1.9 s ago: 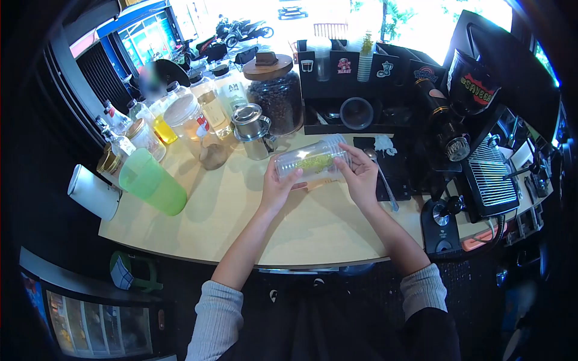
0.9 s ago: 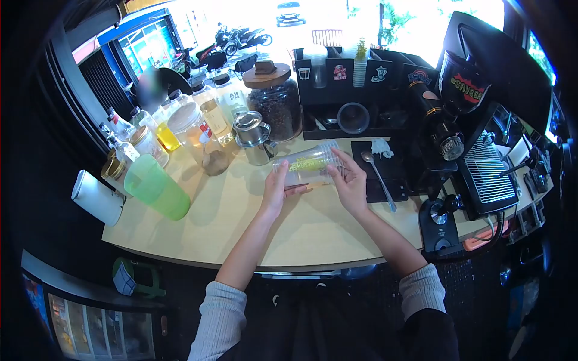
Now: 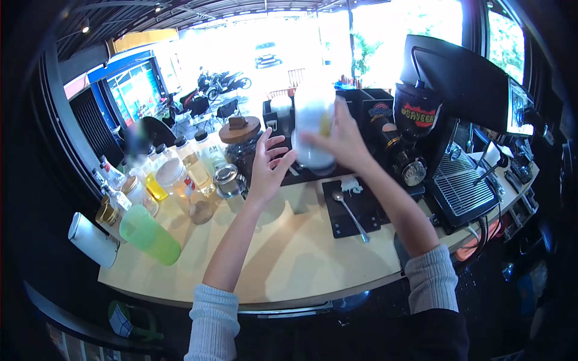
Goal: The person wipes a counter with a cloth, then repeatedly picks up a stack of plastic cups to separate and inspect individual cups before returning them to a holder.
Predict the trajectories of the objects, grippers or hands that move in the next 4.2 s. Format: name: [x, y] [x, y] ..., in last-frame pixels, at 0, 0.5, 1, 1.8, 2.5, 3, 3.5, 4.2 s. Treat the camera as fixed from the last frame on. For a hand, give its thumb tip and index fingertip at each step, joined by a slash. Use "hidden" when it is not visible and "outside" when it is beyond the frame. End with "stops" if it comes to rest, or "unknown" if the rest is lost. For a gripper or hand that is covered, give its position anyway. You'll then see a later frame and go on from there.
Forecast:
stack of clear plastic cups with yellow logo: [315, 125] [316, 65] [317, 73] [317, 84] stops
left hand: [296, 155]/[270, 129] [296, 120]/[280, 104] [311, 76]/[298, 56] [298, 164]/[296, 131] outside outside/[378, 355] [419, 347]/[415, 342] [452, 307]/[447, 309]
right hand: [304, 135]/[327, 100] [303, 63]/[327, 41] [308, 86]/[325, 62] [308, 160]/[310, 126] outside outside outside [489, 314]/[488, 314]

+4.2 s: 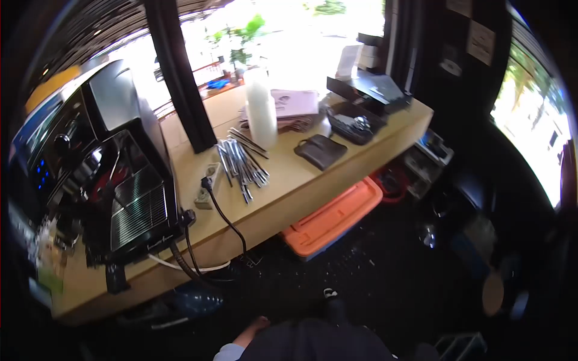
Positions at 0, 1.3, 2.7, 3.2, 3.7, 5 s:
stack of clear plastic cups with yellow logo: [257, 84] [252, 98] [255, 139] [156, 268] outside [59, 235]
tall stack of translucent plastic cups: [263, 120] [264, 117] [285, 170] [196, 323] outside [54, 272]
left hand: [275, 321]/[273, 321] [277, 133]/[258, 119] [302, 192]/[271, 175] [232, 344]/[189, 316] outside [60, 283]/[55, 272]
right hand: [353, 326]/[357, 323] [275, 147]/[277, 132] [300, 201]/[285, 170] [229, 345]/[197, 308] outside [61, 289]/[55, 268]

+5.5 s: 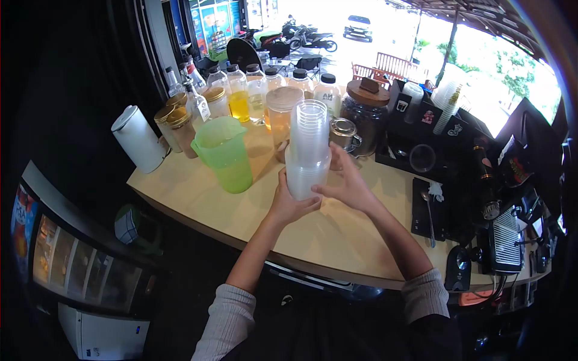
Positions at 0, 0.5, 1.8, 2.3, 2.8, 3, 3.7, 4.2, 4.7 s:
stack of clear plastic cups with yellow logo: [310, 125] [305, 127] [381, 191] [373, 179] [377, 181] stops
left hand: [319, 199]/[295, 168] [314, 198]/[290, 163] [363, 178]/[359, 150] [360, 175]/[355, 171] [365, 183]/[358, 169] [363, 181]/[358, 171] stops
right hand: [314, 191]/[329, 145] [299, 177]/[313, 127] [415, 184]/[376, 189] [406, 190]/[397, 185] [407, 189]/[397, 184] [408, 189]/[403, 179] [404, 192]/[408, 181] [407, 191]/[410, 180] [409, 191]/[410, 177]

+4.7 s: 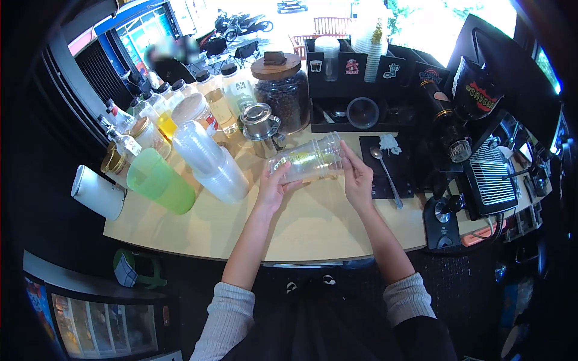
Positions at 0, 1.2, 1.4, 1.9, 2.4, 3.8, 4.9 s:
stack of clear plastic cups with yellow logo: [306, 159] [309, 160] [310, 158] [309, 162] [309, 162] [296, 166] [360, 159]
left hand: [286, 162]/[286, 155] [294, 166]/[289, 156] [294, 166]/[289, 155] [300, 169]/[290, 155] [300, 169]/[289, 155] [312, 174]/[301, 159] [358, 189]/[338, 132]
right hand: [343, 159]/[341, 143] [340, 161]/[343, 143] [340, 160]/[343, 142] [335, 164]/[339, 145] [332, 167]/[338, 146] [322, 174]/[324, 153] [362, 176]/[381, 129]

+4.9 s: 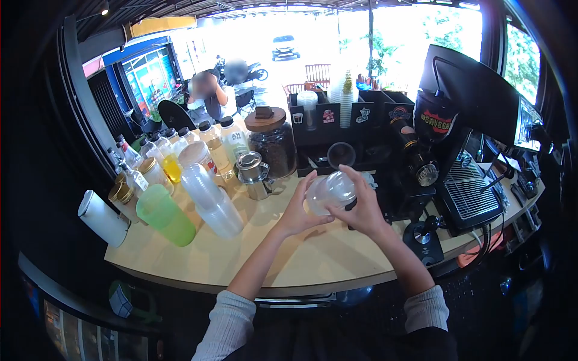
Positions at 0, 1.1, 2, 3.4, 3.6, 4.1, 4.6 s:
stack of clear plastic cups with yellow logo: [331, 192] [373, 82] hidden hidden hidden [372, 103] [372, 103]
stack of clear plastic cups with yellow logo: [201, 187] [201, 187] [201, 187] [201, 190] [203, 191] [202, 196] [194, 161]
left hand: [332, 218]/[314, 172] [339, 114]/[326, 91] [335, 117]/[323, 95] [221, 230]/[192, 213] [224, 229]/[195, 209] [225, 226]/[194, 203] [223, 227]/[188, 205]
right hand: [332, 205]/[342, 165] [363, 76]/[378, 59] [364, 103]/[371, 91] [210, 224]/[214, 183] [211, 226]/[211, 189] [210, 230]/[211, 191] [195, 203]/[199, 167]

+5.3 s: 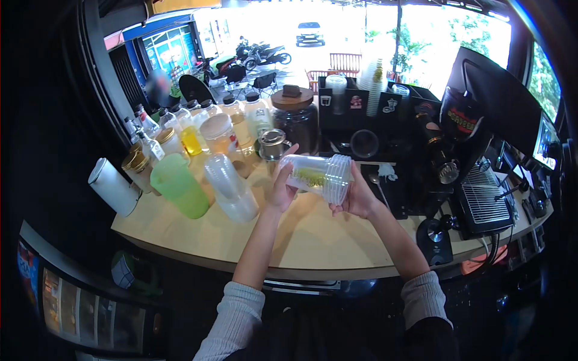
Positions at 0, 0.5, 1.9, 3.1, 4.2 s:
stack of clear plastic cups with yellow logo: [316, 176] [335, 179] [342, 180] [344, 182] [346, 152]
left hand: [288, 162]/[294, 147] [323, 185]/[312, 168] [327, 191]/[315, 173] [331, 191]/[318, 173] [352, 167]/[335, 145]
right hand: [354, 162]/[325, 184] [357, 179]/[345, 183] [364, 180]/[358, 171] [360, 182]/[355, 174] [358, 174]/[377, 149]

